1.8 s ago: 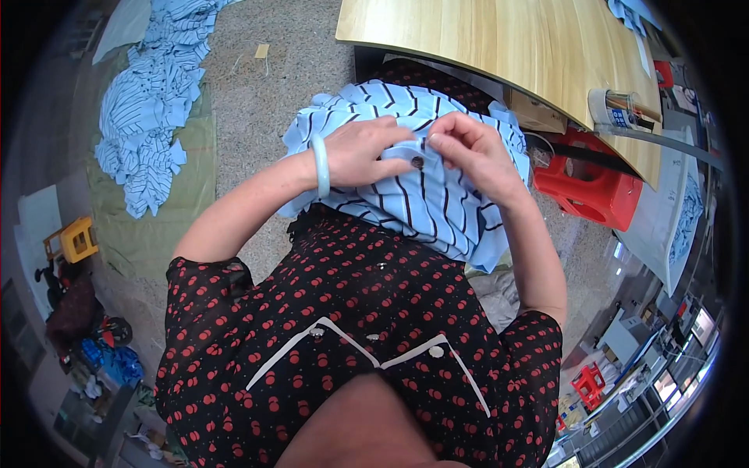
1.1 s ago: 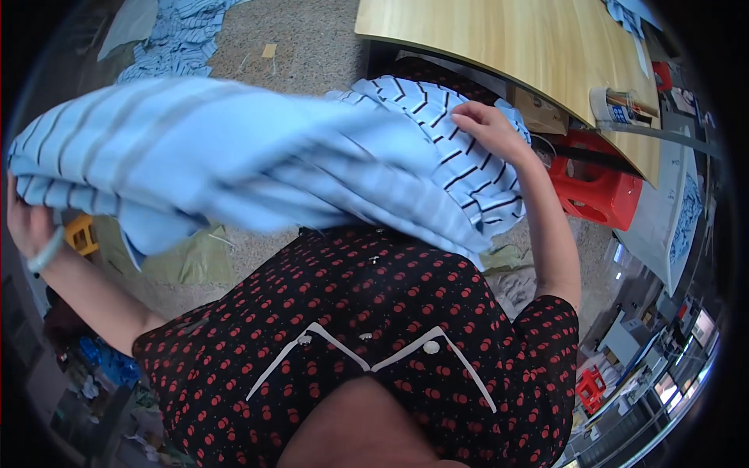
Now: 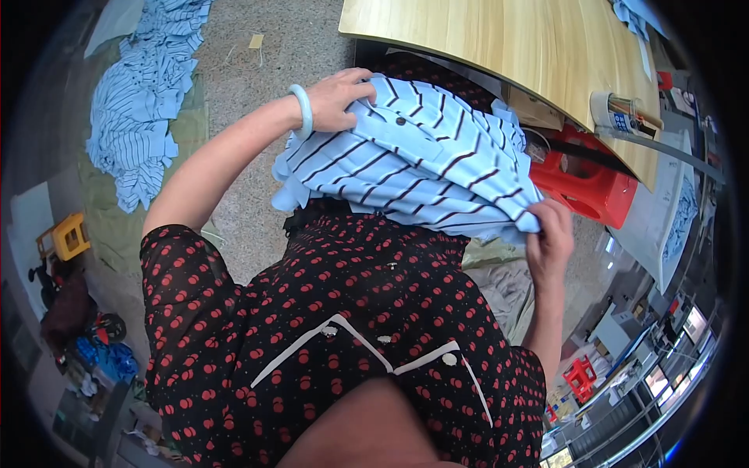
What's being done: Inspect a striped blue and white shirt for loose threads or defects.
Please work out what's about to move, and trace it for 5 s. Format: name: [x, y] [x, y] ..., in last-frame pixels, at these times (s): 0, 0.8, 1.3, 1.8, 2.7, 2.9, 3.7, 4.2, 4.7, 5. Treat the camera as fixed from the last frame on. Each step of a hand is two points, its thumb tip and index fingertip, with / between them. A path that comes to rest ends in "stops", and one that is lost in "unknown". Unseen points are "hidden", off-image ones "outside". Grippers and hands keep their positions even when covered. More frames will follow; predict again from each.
light blue striped shirt: [421, 158] [407, 164] [429, 147] [420, 146] [419, 148] stops
left hand: [347, 113]/[367, 98] [333, 100]/[324, 111] [365, 92]/[340, 105] [328, 127]/[331, 128] [330, 121]/[335, 125] [329, 122]/[333, 127] [330, 138]/[328, 134] [331, 137]/[329, 138] [331, 138]/[329, 140] [327, 139]/[323, 142]
right hand: [536, 227]/[534, 211] [373, 129]/[363, 113] [341, 140]/[341, 138] [341, 143]/[335, 134] [343, 136]/[337, 129] [342, 133]/[337, 124] [344, 137]/[344, 132] [346, 136]/[346, 131] [349, 134]/[349, 134] [349, 134]/[343, 133]

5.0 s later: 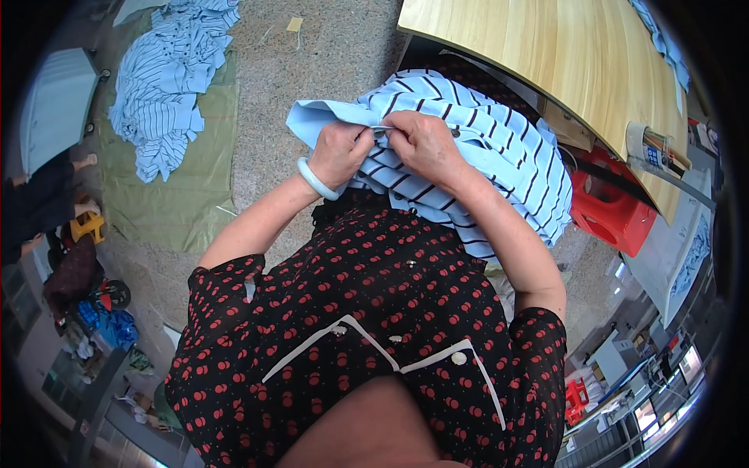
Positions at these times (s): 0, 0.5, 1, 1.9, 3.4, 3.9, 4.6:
light blue striped shirt: [473, 159] [454, 135] [470, 135] [472, 133] [479, 134] [480, 135] [486, 147]
left hand: [371, 134]/[365, 136] [326, 121]/[324, 127] [417, 137]/[408, 129] [418, 129]/[410, 123] [409, 129]/[408, 123] [406, 131]/[409, 128] [405, 145]/[404, 147]
right hand: [394, 132]/[388, 130] [427, 156]/[428, 148] [424, 160]/[425, 151] [430, 149]/[426, 140] [429, 137]/[429, 129] [432, 138]/[429, 130] [419, 143]/[425, 139]

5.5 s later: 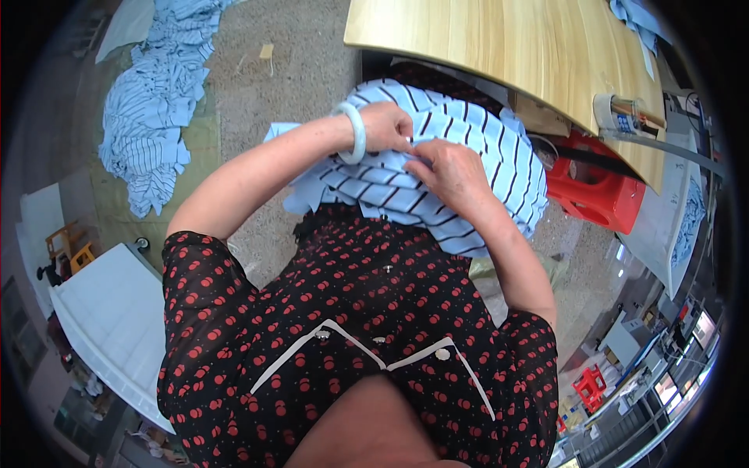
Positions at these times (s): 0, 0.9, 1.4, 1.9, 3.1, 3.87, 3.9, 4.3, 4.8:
light blue striped shirt: [442, 133] [471, 161] [476, 157] [474, 173] [423, 187] stops
left hand: [409, 152]/[402, 144] [405, 143]/[400, 147] [409, 142]/[399, 144] [409, 152]/[398, 157] [400, 153]/[399, 150] [418, 157]/[404, 155] [425, 158]/[409, 155] [419, 164]/[421, 150] [433, 156]/[422, 153]
right hand: [413, 168]/[418, 161] [417, 164]/[413, 158] [418, 153]/[417, 147] [418, 167]/[419, 160] [426, 157]/[421, 149] [447, 182]/[447, 172] [445, 183]/[446, 173] [436, 183]/[437, 175] [443, 170]/[439, 164]

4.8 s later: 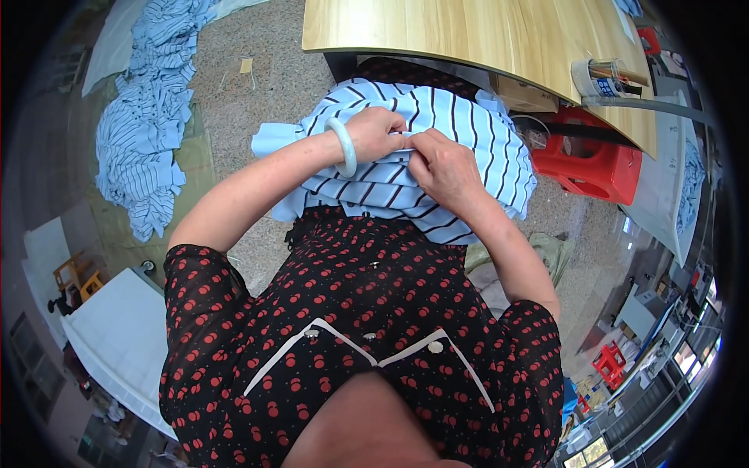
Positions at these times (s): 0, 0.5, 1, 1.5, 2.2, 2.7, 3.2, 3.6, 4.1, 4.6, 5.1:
light blue striped shirt: [404, 173] [407, 171] [409, 171] [409, 169] [409, 169] [414, 177] [418, 175] [403, 177] [388, 127] [425, 178] [425, 183]
left hand: [408, 142]/[399, 140] [410, 144]/[395, 148] [400, 149]/[391, 147] [397, 149]/[397, 145] [374, 157]/[377, 153] [421, 168]/[409, 158] [429, 150]/[420, 152] [437, 156]/[419, 158] [432, 169]/[420, 160] [419, 159]/[412, 154] [422, 161]/[413, 153]
right hand: [418, 155]/[413, 149] [421, 155]/[421, 146] [419, 154]/[418, 147] [421, 151]/[417, 145] [429, 170]/[427, 159] [436, 172]/[434, 165] [444, 166]/[441, 157] [446, 168]/[441, 158] [447, 163]/[438, 155] [441, 165]/[431, 150] [441, 164]/[431, 148]

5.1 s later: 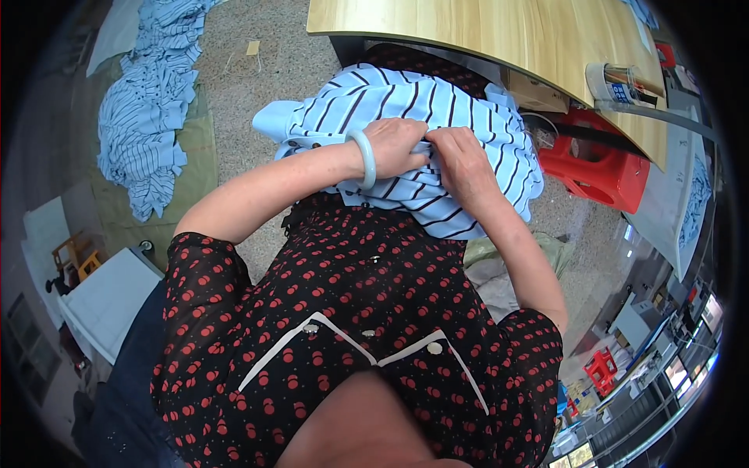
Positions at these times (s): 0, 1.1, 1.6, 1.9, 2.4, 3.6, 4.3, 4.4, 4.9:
light blue striped shirt: [426, 173] [419, 162] [425, 162] [430, 167] [425, 165] [414, 171] [229, 126] [195, 125] [40, 255]
left hand: [424, 151]/[416, 142] [427, 138]/[415, 143] [428, 138]/[410, 138] [423, 145]/[409, 139] [418, 143]/[413, 137] [428, 141]/[420, 133] [31, 153]/[37, 134] unknown
right hand: [443, 155]/[434, 138] [441, 155]/[436, 147] [443, 150]/[436, 139] [441, 150]/[435, 137] [438, 152]/[432, 139] [453, 142]/[451, 143] [416, 130]/[416, 110] stops

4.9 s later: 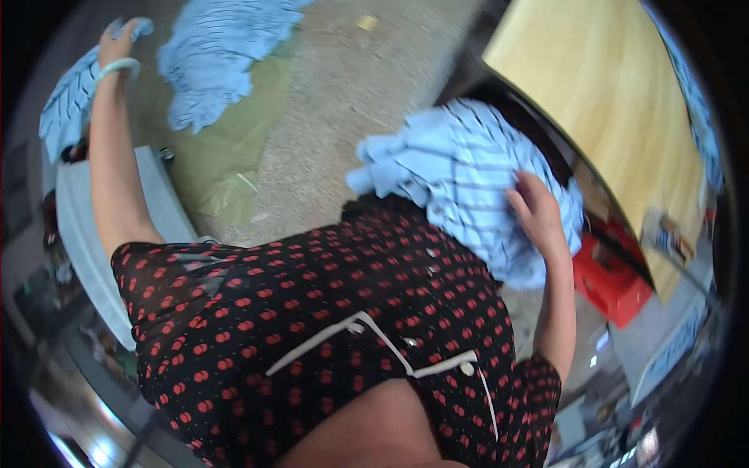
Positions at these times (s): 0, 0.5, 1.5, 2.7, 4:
light blue striped shirt: [468, 175] [497, 190] [524, 206] [508, 182] [510, 184]
left hand: [142, 20]/[119, 25] [419, 174]/[440, 152] [515, 137]/[511, 118] [450, 107]/[452, 99] [463, 113]/[470, 130]
right hand: [511, 194]/[519, 175] [491, 265]/[503, 253] [595, 220]/[600, 218] [531, 246]/[534, 232] [452, 195]/[452, 182]

